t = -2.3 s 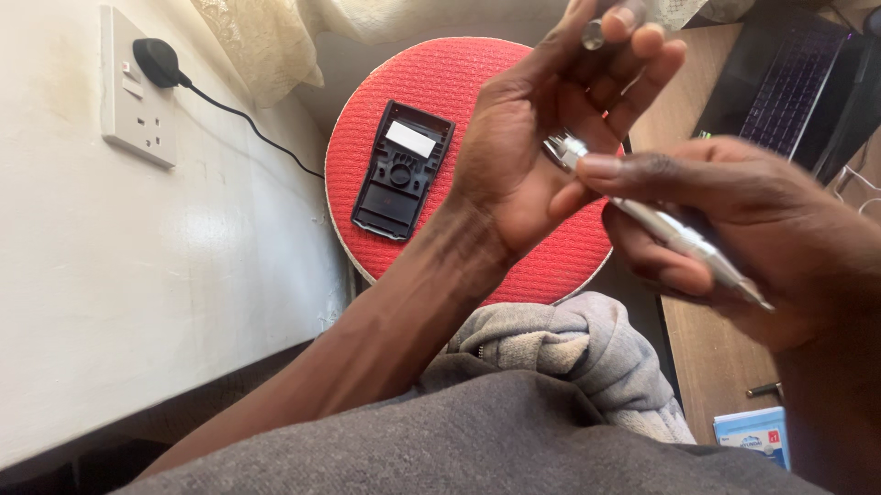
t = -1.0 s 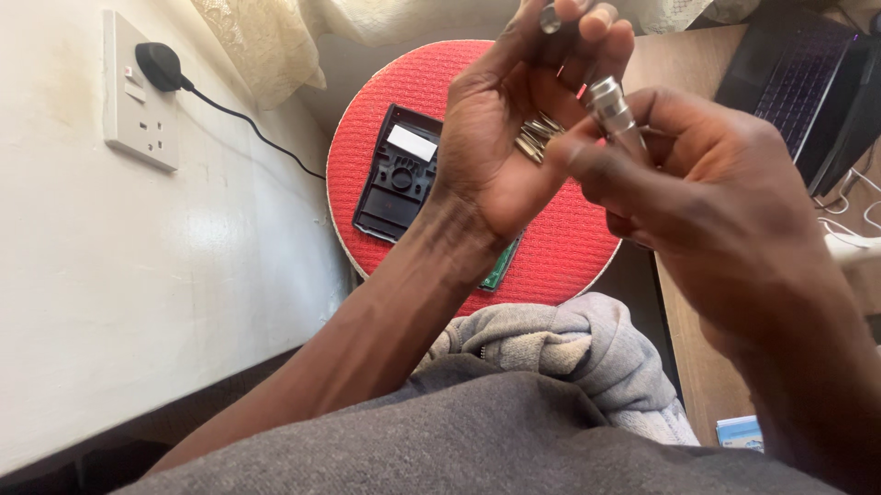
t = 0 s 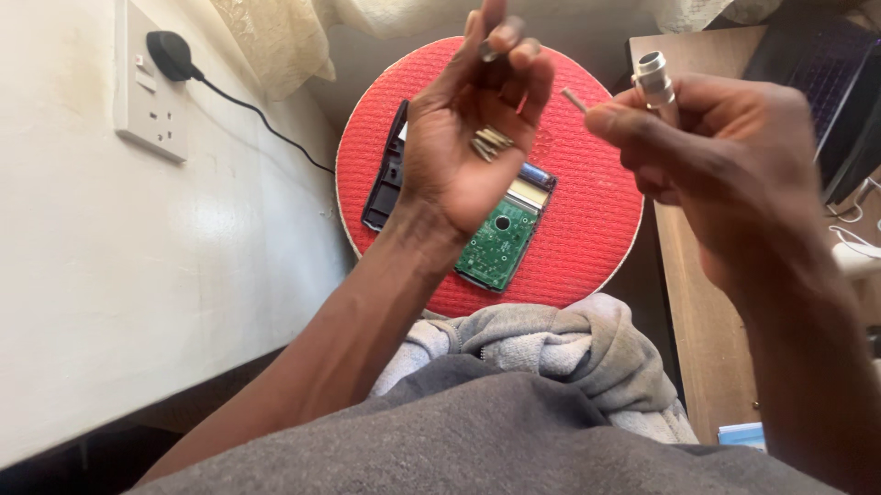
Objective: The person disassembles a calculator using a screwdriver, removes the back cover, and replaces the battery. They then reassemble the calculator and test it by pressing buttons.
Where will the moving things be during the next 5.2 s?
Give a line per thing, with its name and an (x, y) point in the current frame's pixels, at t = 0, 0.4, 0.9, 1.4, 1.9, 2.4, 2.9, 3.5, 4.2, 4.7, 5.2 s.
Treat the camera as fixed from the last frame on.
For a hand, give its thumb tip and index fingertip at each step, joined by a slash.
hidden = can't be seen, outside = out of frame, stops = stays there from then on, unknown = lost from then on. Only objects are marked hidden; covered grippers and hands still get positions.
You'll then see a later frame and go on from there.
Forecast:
silver pen-style screwdriver: (663, 110) (568, 132) (540, 142) (549, 169) (549, 167) (543, 150) (563, 153) (549, 151) (554, 149) (549, 146) (540, 143)
small silver screwdriver cap: (490, 51) (458, 66) (457, 34) (504, 62) (525, 68) (538, 78) (495, 42) (509, 40) (507, 47) (510, 24) (527, 40)
bunch of metal screwdriver bits: (490, 143) (464, 148) (463, 124) (488, 142) (500, 150) (509, 151) (497, 123) (495, 122) (507, 123) (503, 106) hidden
single metal screwdriver bit: (574, 99) (528, 142) hidden hidden hidden hidden hidden hidden hidden hidden hidden
left hand: (464, 30)/(499, 16) (438, 45)/(469, 16) (434, 22)/(463, 0) (484, 36)/(522, 14) (509, 50)/(543, 27) (519, 49)/(558, 41) (478, 23)/outside (494, 18)/outside (490, 36)/(519, 5) outside (515, 11)/outside
right hand: (610, 129)/(622, 150) (539, 145)/(563, 159) (534, 144)/(538, 132) (539, 179)/(543, 174) (538, 179)/(546, 172) (539, 148)/(541, 138) (557, 150)/(560, 134) (538, 159)/(549, 147) (557, 143)/(550, 125) (540, 153)/(546, 133) (538, 146)/(544, 132)

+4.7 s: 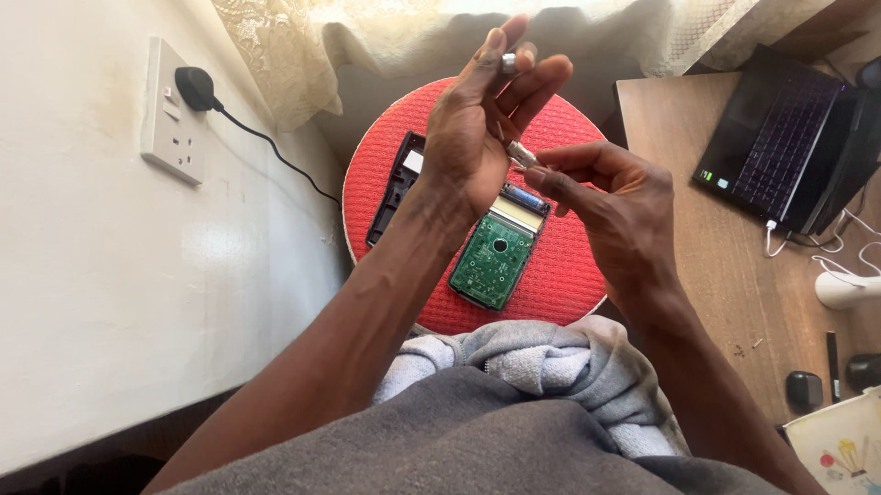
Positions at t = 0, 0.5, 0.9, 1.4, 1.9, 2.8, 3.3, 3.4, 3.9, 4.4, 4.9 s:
silver pen-style screwdriver: (542, 170) (535, 167) (552, 164) (552, 155) (544, 140) (529, 227) (534, 230) (532, 231) (520, 227) (539, 203) (576, 156)
small silver screwdriver cap: (508, 63) (523, 77) (527, 87) (533, 102) (515, 107) (500, 202) (510, 203) (511, 204) (503, 178) (523, 153) (604, 117)
single metal screwdriver bit: hidden hidden hidden hidden hidden hidden hidden hidden (541, 284) (555, 260) (540, 203)
left hand: (491, 43)/(521, 24) (512, 52)/(540, 39) (497, 52)/(523, 32) (521, 97)/(511, 79) (506, 112)/(506, 80) (494, 186)/(493, 182) (501, 193)/(501, 172) (508, 195)/(494, 209) (513, 164)/(498, 188) (532, 138)/(523, 161) (548, 199)/(544, 213)
right hand: (535, 177)/(540, 159) (533, 170)/(538, 158) (564, 158)/(554, 143) (554, 147)/(546, 130) (537, 150)/(548, 133) (533, 240)/(531, 228) (546, 242)/(534, 228) (542, 242)/(530, 224) (535, 206)/(506, 208) (550, 177)/(521, 176) (583, 156)/(582, 140)

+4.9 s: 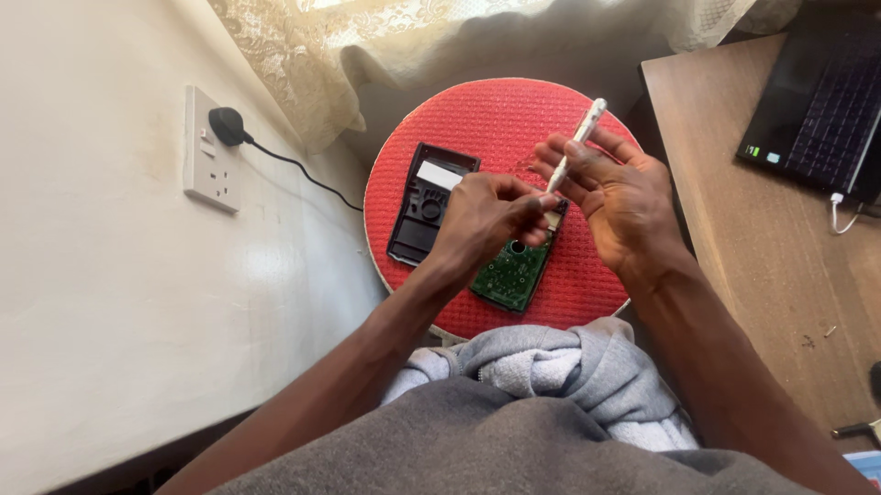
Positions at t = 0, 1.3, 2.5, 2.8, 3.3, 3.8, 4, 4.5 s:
silver pen-style screwdriver: (575, 146) (615, 149) (578, 151) (578, 151) (644, 169) (656, 174) (672, 159) (700, 47)
small silver screwdriver cap: (599, 104) (660, 144) hidden hidden hidden (714, 176) (737, 157) hidden
single metal screwdriver bit: hidden hidden (526, 137) (525, 136) (584, 148) (589, 169) (600, 161) (609, 49)
single metal screwdriver bit: (545, 197) hidden hidden hidden (513, 153) stops
calculator body with green circuit board: (518, 252) (518, 252) (518, 252) (518, 252) (518, 252) (532, 246) (529, 236) (580, 235)
left hand: (550, 192)/(549, 206) (530, 155)/(514, 159) (516, 126)/(520, 131) (520, 134)/(525, 130) (546, 219)/(500, 166) (553, 266)/(517, 180) (568, 240)/(504, 188) (628, 137)/(646, 163)
right hand: (580, 146)/(580, 130) (621, 145)/(620, 145) (600, 154)/(604, 141) (595, 150)/(592, 140) (641, 165)/(672, 151) (647, 165)/(670, 158) (658, 147)/(672, 151) (737, 47)/(719, 58)

